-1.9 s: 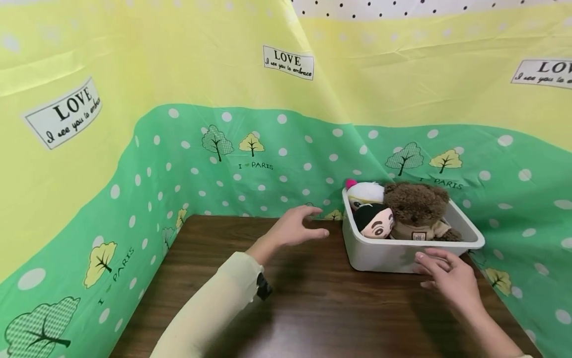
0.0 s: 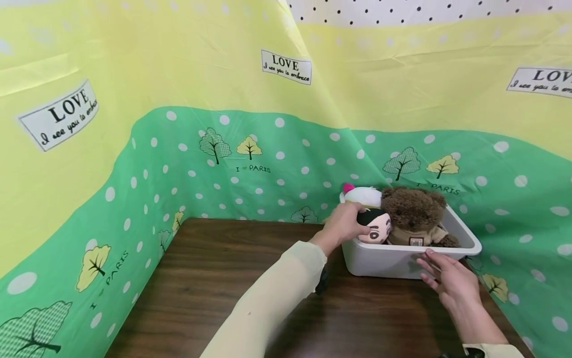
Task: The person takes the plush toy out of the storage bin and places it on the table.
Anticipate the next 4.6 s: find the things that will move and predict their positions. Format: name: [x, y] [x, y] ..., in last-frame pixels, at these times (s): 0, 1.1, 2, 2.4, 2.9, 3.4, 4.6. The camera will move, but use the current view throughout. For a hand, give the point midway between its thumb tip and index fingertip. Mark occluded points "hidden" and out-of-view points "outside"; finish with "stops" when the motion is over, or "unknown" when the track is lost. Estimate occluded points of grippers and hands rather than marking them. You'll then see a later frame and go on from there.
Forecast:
black-haired boy plush doll: [374, 227] [369, 205] [272, 189] [239, 206] [228, 210] stops
left hand: [379, 222] [370, 185] [270, 170] [237, 187] [226, 192] [224, 194] [221, 180]

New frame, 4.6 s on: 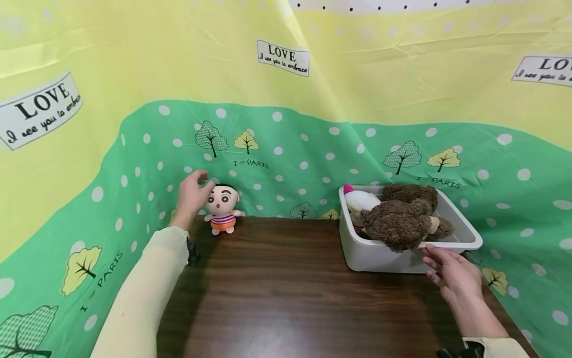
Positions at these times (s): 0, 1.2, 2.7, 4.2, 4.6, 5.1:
pink and white panda plush with glasses: [361, 201] [361, 201] [366, 204] [364, 181] [350, 170] [306, 181]
left hand: [218, 177] [355, 191] [370, 203] [365, 166] [345, 152] [304, 158]

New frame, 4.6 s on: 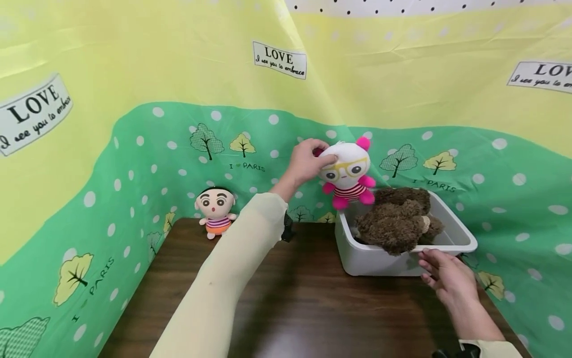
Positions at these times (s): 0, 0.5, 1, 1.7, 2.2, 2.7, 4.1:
pink and white panda plush with glasses: [348, 174] [304, 185] [283, 204] [278, 211] stops
left hand: [342, 155] [301, 161] [283, 182] [278, 190] [277, 188] [301, 184] [384, 230]

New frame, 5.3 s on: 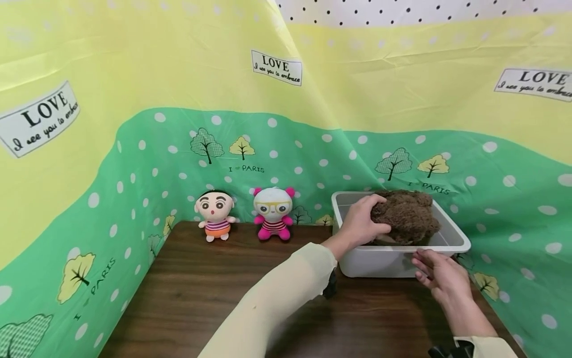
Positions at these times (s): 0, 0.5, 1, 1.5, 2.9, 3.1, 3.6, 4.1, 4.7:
brown teddy bear in beige shirt: [404, 220] [402, 209] [399, 201] [399, 193] [265, 220] [248, 229] [220, 243] [205, 248] [211, 254]
left hand: [400, 213] [402, 187] [398, 171] [392, 157] [252, 187] [235, 197] [206, 212] [189, 215] [201, 227]

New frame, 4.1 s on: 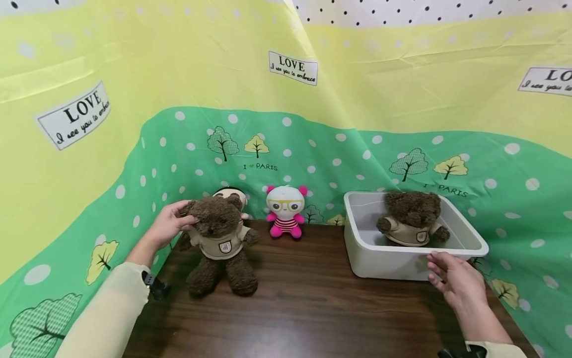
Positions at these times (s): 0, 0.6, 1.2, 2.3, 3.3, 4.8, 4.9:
left hand: [205, 210] [216, 222] [215, 215] [230, 205] [368, 190] [422, 208] [421, 210]

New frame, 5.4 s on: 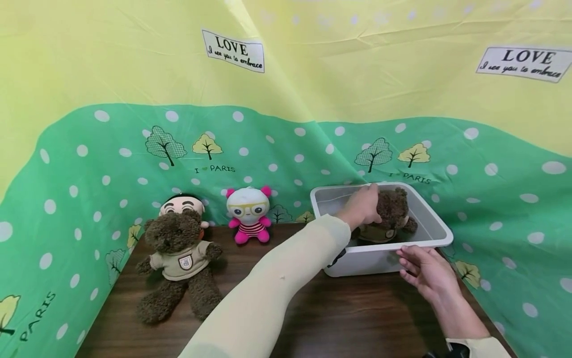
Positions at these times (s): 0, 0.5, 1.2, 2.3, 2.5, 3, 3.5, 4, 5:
brown teddy bear in beige shirt: [387, 217] [389, 221] [396, 215] [370, 188] [355, 184] [313, 183] [268, 210] [252, 239] [245, 256]
left hand: [392, 205] [393, 210] [403, 200] [364, 156] [347, 149] [299, 143] [255, 170] [238, 202] [240, 220]

